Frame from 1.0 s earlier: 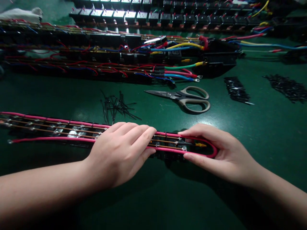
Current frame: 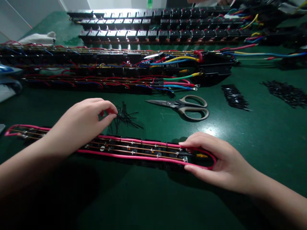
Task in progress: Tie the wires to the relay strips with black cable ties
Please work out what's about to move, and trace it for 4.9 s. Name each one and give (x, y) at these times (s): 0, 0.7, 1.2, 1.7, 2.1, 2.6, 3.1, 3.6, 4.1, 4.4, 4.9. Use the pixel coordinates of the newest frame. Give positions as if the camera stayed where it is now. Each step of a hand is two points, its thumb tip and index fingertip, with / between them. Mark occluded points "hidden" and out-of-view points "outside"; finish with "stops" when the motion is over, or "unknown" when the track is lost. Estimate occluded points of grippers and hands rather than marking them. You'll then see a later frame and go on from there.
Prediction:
red wire with ring terminal: (156, 159) (155, 159) (155, 159) (156, 159) (154, 171) (157, 179) (156, 178) (155, 177) (156, 162) (151, 151) (144, 144)
black cable tie: hidden hidden (120, 118) (121, 113) (138, 121) (166, 172) (196, 134) (190, 124) (188, 118) hidden hidden
black relay strip with copper rods: (102, 145) (102, 145) (102, 145) (102, 145) (102, 145) (102, 145) (102, 145) (102, 145) (103, 143) (104, 139) (95, 138)
left hand: (116, 114)/(116, 114) (121, 118)/(121, 116) (120, 117)/(120, 117) (116, 110)/(118, 110) (126, 120)/(126, 117) (156, 163)/(155, 172) (162, 178)/(155, 173) (158, 174)/(153, 174) (155, 158)/(155, 158) (151, 150)/(152, 146) (146, 141)/(149, 130)
right hand: (185, 164)/(180, 148) (186, 164)/(180, 148) (186, 163)/(180, 147) (186, 164)/(180, 147) (187, 166)/(178, 142) (176, 174)/(169, 179) (188, 129)/(188, 118) (187, 119)/(188, 111) (188, 114)/(190, 111) (187, 113)/(190, 113) (176, 157)/(163, 134)

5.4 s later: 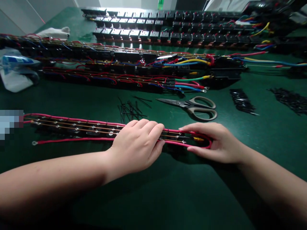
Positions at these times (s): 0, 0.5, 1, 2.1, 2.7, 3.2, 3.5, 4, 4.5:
red wire with ring terminal: (162, 142) (164, 143) (166, 144) (169, 151) (173, 159) (169, 158) (170, 161) (167, 162) (166, 162)
black cable tie: hidden hidden hidden (201, 131) (188, 143) (182, 150) (182, 152) stops
black relay strip with copper rods: (111, 131) (112, 132) (112, 131) (118, 137) (121, 143) stops
left hand: (163, 139)/(161, 130) (163, 139)/(162, 131) (162, 139)/(164, 129) (171, 147)/(172, 136) (176, 155)/(173, 145) (175, 157)/(179, 144) (173, 174)/(189, 175) (175, 171)/(175, 170) (175, 171)/(174, 170)
right hand: (188, 150)/(178, 133) (192, 149)/(180, 133) (200, 134)/(196, 136) (207, 118)/(212, 116) (191, 137)/(192, 135) (184, 146)/(186, 149) (184, 146)/(191, 150) stops

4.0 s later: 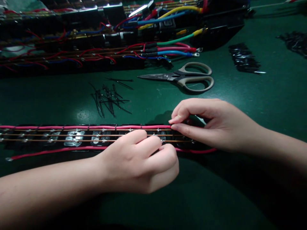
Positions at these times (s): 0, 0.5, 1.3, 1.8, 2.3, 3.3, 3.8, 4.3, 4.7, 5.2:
red wire with ring terminal: (157, 148) (157, 149) (156, 151) (156, 149) (154, 154) (158, 153) (155, 154) (156, 153) (156, 149) (155, 148)
black cable tie: (172, 135) (171, 136) (172, 139) (169, 143) (168, 142) (170, 140) (169, 144) stops
left hand: (166, 158)/(167, 156) (166, 157)/(166, 155) (163, 158)/(170, 157) (169, 162)/(176, 160) (169, 161)/(168, 157) (165, 155)/(171, 158) (163, 158)/(170, 160) (165, 158)/(169, 159) (166, 149)/(165, 152) (166, 145)/(160, 150)
right hand: (174, 127)/(182, 130) (174, 127)/(180, 131) (176, 132)/(171, 134) (173, 135)/(171, 140) (173, 134)/(171, 140) (174, 136)/(172, 138) (174, 137)/(173, 145) (175, 136)/(175, 143) (174, 139)/(173, 141) (173, 140)/(170, 143)

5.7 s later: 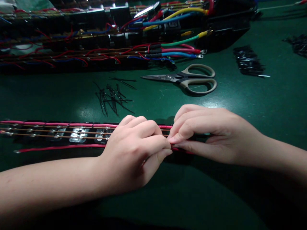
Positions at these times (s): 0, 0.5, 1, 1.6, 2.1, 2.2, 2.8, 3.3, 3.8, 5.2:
left hand: (167, 144)/(163, 151) (168, 145)/(162, 153) (166, 144)/(162, 152) (167, 145)/(163, 151) (166, 144)/(163, 150) (166, 144)/(163, 151) (167, 144)/(164, 150) (168, 142)/(163, 148) (168, 142)/(164, 149) (170, 145)/(172, 144)
right hand: (173, 144)/(173, 147) (173, 145)/(177, 150) (173, 146)/(176, 151) (174, 147)/(178, 151) (175, 148)/(176, 151) (174, 148)/(176, 151) (174, 149)/(178, 152) (176, 144)/(172, 144) (176, 143)/(172, 143) (181, 141)/(177, 154)

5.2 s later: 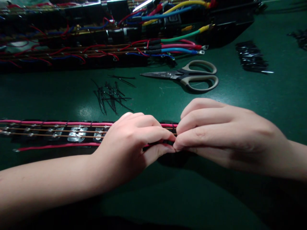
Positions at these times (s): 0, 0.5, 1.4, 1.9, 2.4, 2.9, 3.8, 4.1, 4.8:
left hand: (170, 143)/(172, 142) (163, 143)/(170, 145) (166, 142)/(168, 138) (164, 141)/(170, 145) (169, 145)/(171, 148) (168, 146)/(172, 149) (171, 175)/(177, 163) (169, 170)/(175, 163) (176, 177)/(178, 166)
right hand: (182, 140)/(177, 153) (181, 144)/(182, 158) (185, 154)/(180, 132) (182, 143)/(180, 129) (195, 149)/(179, 129) (180, 143)/(181, 132) (178, 141)/(183, 132) stops

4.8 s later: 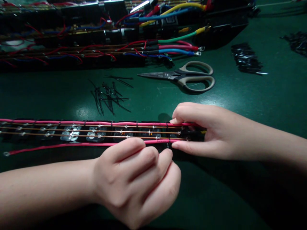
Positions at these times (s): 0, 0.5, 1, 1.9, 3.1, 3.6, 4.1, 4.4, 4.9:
left hand: (172, 177)/(174, 166) (169, 174)/(173, 159) (165, 163)/(171, 154) (168, 168)/(174, 162) (170, 162)/(174, 162) (167, 173)/(175, 159) (174, 178)/(173, 165) stops

